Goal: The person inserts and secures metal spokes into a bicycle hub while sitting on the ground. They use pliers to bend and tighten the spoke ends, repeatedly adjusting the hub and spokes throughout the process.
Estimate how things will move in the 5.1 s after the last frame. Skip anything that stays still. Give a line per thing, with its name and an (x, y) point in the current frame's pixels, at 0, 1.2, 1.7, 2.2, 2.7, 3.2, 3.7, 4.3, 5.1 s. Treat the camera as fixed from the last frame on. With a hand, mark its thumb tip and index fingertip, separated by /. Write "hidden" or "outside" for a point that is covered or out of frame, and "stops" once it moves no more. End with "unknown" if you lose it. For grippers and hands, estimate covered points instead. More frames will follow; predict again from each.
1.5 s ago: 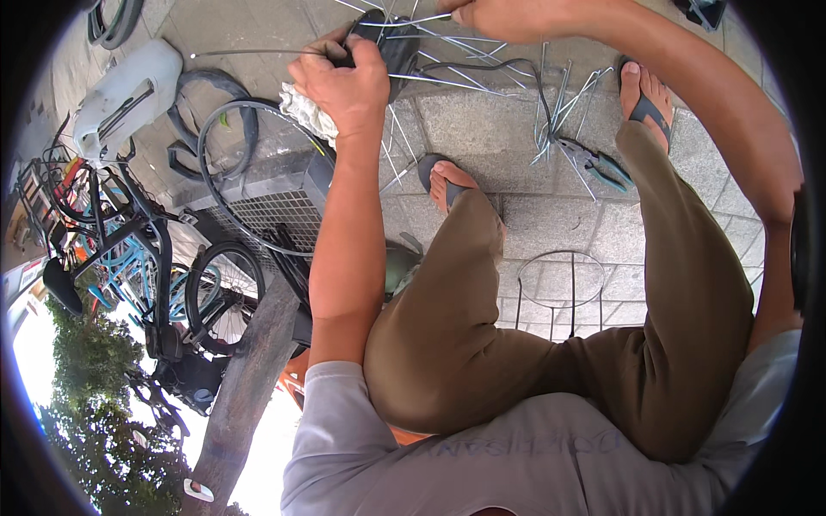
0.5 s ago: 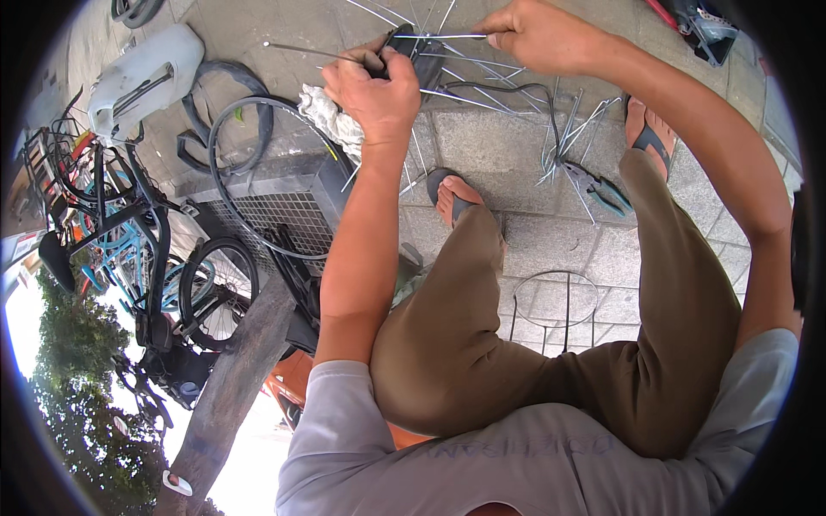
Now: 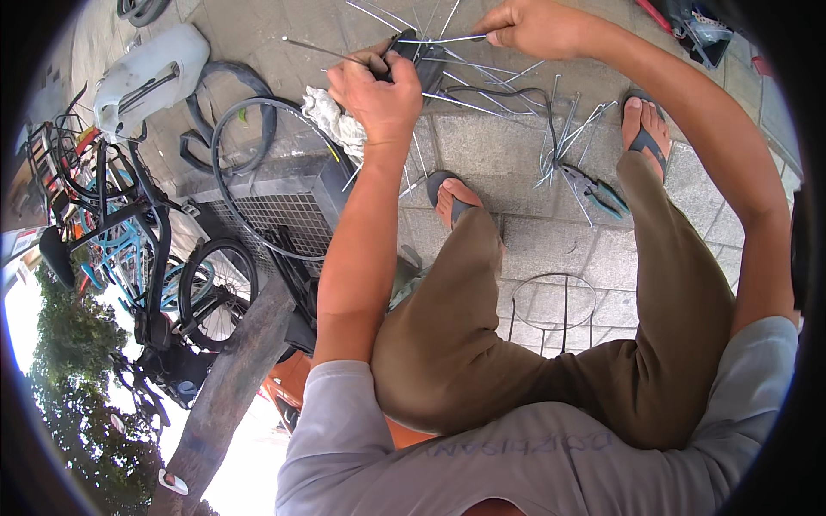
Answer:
left hand: (391, 59)/(381, 67) (389, 59)/(378, 68) (391, 59)/(383, 62) (398, 63)/(390, 60) (403, 63)/(395, 58) (401, 63)/(394, 63) stops
right hand: (487, 44)/(475, 44) (481, 52)/(470, 45) (498, 60)/(484, 52) (501, 53)/(489, 49) (512, 62)/(487, 51) (522, 54)/(484, 40) (515, 53)/(479, 40) (516, 56)/(480, 46) (515, 44)/(475, 34)

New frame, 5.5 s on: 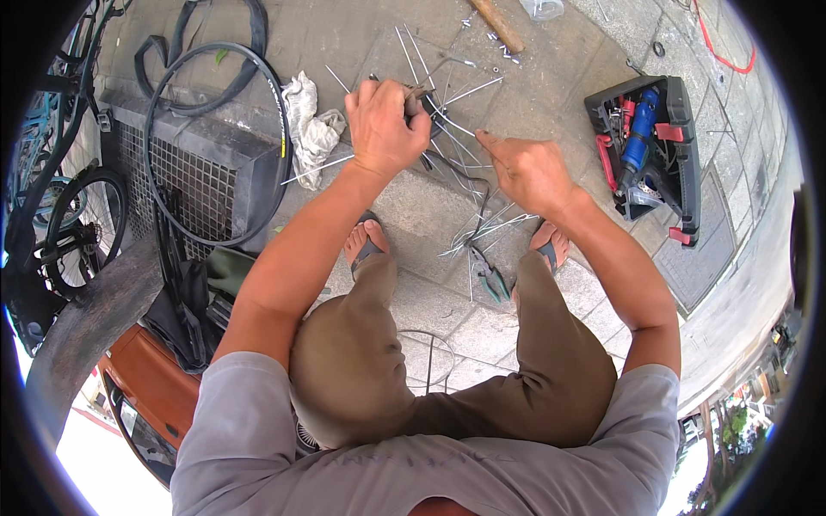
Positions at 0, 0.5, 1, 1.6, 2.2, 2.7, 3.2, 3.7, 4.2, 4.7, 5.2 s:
silver metal spoke: (457, 126) (455, 125) (462, 120) (462, 118) (466, 123) (478, 132) (459, 132) (465, 127) (461, 132) (441, 108) (426, 69)
right hand: (500, 151)/(484, 133) (497, 153)/(480, 131) (500, 147)/(483, 131) (502, 148)/(485, 126) (497, 147)/(489, 131) (506, 154)/(497, 141) (497, 156)/(484, 139) (504, 158)/(489, 140) (501, 156)/(487, 139) (473, 139)/(461, 122) (437, 62)/(443, 61)

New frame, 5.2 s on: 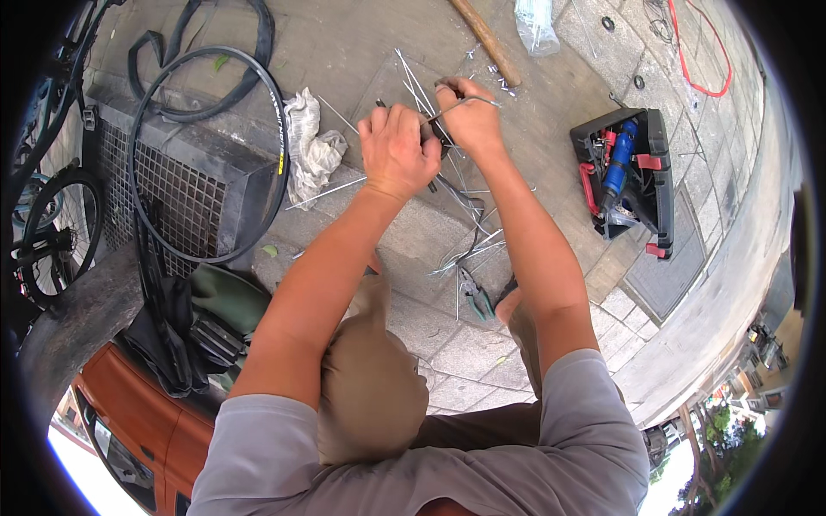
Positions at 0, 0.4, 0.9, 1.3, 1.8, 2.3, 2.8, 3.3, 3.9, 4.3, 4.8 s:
black bicycle hub motor: (429, 135) (423, 134) (428, 141) (414, 141) (401, 147) (405, 144) stops
silver metal spoke: (426, 98) (397, 64) (472, 70) (442, 83) (442, 83) (442, 83) hidden hidden hidden hidden hidden
silver metal spoke: hidden hidden hidden hidden hidden hidden hidden (464, 270) (413, 201) (414, 184) (401, 188)
left hand: (425, 138)/(421, 132) (423, 139)/(419, 132) (423, 137)/(418, 124) (395, 135)/(397, 104) (353, 136)/(352, 111) (376, 158)/(343, 132) (430, 248)/(424, 228) (457, 245)/(458, 254) (409, 178)/(412, 200) (405, 180)/(398, 179) (400, 175)/(369, 135)
right hand: (441, 92)/(444, 92) (391, 66)/(402, 69) (487, 39)/(484, 49) (502, 160)/(504, 156) (515, 229)/(512, 215) (505, 227)/(497, 215) (548, 278)/(545, 271) (513, 318)/(515, 314) (438, 237)/(425, 210) (430, 231)/(421, 211) (411, 231)/(408, 208)

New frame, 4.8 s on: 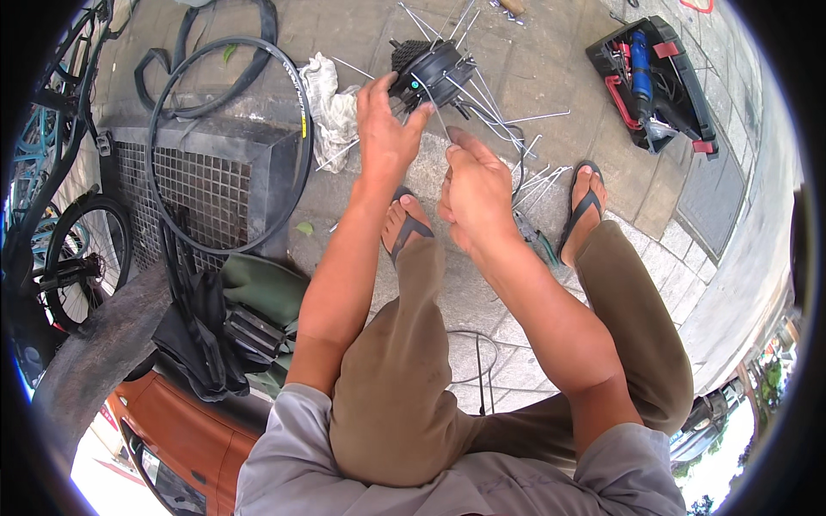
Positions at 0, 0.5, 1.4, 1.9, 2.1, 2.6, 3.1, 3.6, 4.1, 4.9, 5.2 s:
silver metal spoke: (435, 110) (434, 108) (437, 109) (443, 104) (445, 106) (430, 79) (414, 75) (392, 73) (349, 52) (371, 123) (380, 120)
left hand: (431, 109)/(391, 74) (435, 109)/(397, 74) (437, 105)/(405, 73) (434, 106)/(405, 73) (434, 104)/(404, 70) (430, 102)/(402, 67) (397, 68)/(383, 66) (366, 38)/(369, 50) (312, 23)/(314, 28) (349, 115)/(350, 114) (378, 140)/(370, 134)
right hand: (455, 150)/(446, 135) (446, 150)/(438, 133) (444, 146)/(443, 132) (453, 140)/(451, 125) (453, 145)/(453, 129) (449, 115)/(442, 115) (447, 86)/(443, 99) (442, 86)/(437, 107) (440, 87)/(437, 110) (529, 202)/(530, 208) (555, 180)/(555, 189)

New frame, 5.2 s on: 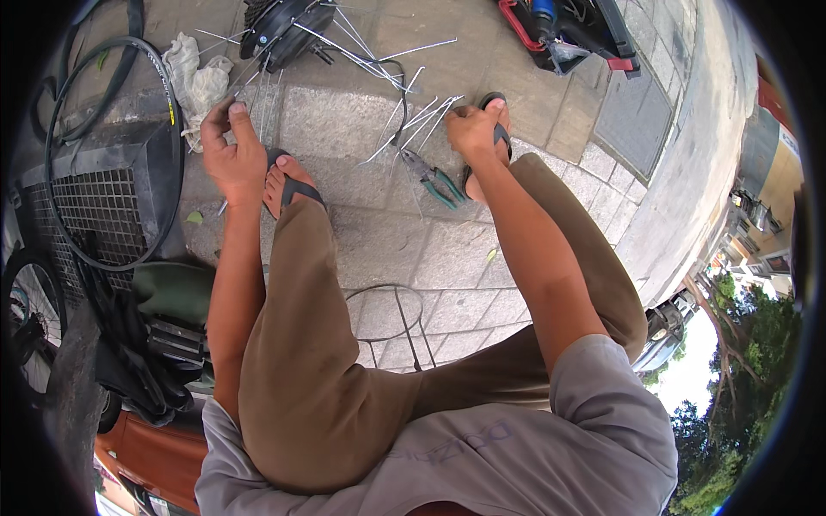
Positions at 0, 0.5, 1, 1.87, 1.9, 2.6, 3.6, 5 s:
silver metal spoke: (245, 85) (233, 100) (233, 100) hidden hidden hidden (197, 119) (207, 83)
silver metal spoke: hidden hidden (341, 155) (258, 97) (257, 98) (267, 84) (259, 92) (267, 83)
left hand: (237, 106)/(231, 102) (345, 140)/(336, 121) (300, 145)/(309, 143) (242, 74)/(237, 72) (242, 73)/(237, 71) (259, 72)/(246, 65) (167, 115)/(202, 98) (286, 78)/(237, 59)
right hand: (450, 112)/(452, 121) (471, 102)/(483, 105) (387, 152)/(386, 158) (273, 132)/(269, 117) (270, 132)/(267, 116) (267, 123)/(274, 104) (272, 134)/(272, 113) (283, 114)/(271, 103)

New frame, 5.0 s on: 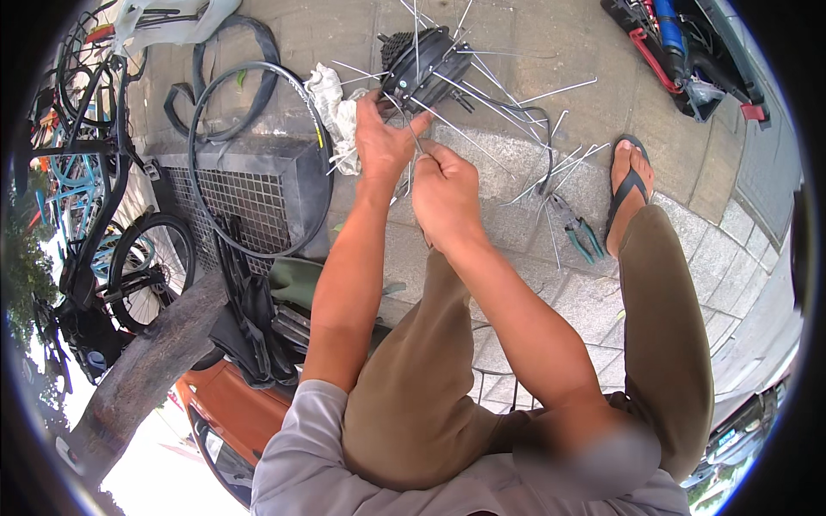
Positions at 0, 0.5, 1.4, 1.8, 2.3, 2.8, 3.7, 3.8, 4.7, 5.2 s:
black bicycle hub motor: (426, 67) (426, 91) (409, 105) (409, 104) (406, 101) (406, 106) (410, 104) (406, 109) stops
silver metal spoke: (408, 125) (421, 153) (398, 165) (403, 162) (404, 162) (408, 160) (401, 166) (404, 162) (404, 157) (374, 135)
left hand: (430, 116)/(379, 94) (433, 140)/(388, 126) (425, 150)/(377, 133) (425, 149)/(378, 133) (425, 148)/(378, 134) (427, 151)/(379, 138) (428, 151)/(379, 139) (426, 153)/(378, 141) (426, 149)/(379, 138) (360, 135)/(359, 124)
right hand: (424, 158)/(414, 144) (439, 194)/(434, 170) (422, 209)/(420, 182) (419, 211)/(419, 184) (420, 207)/(417, 183) (437, 205)/(432, 183) (422, 200)/(419, 183) (428, 194)/(418, 186) (425, 184)/(417, 176) (397, 157)/(406, 168)

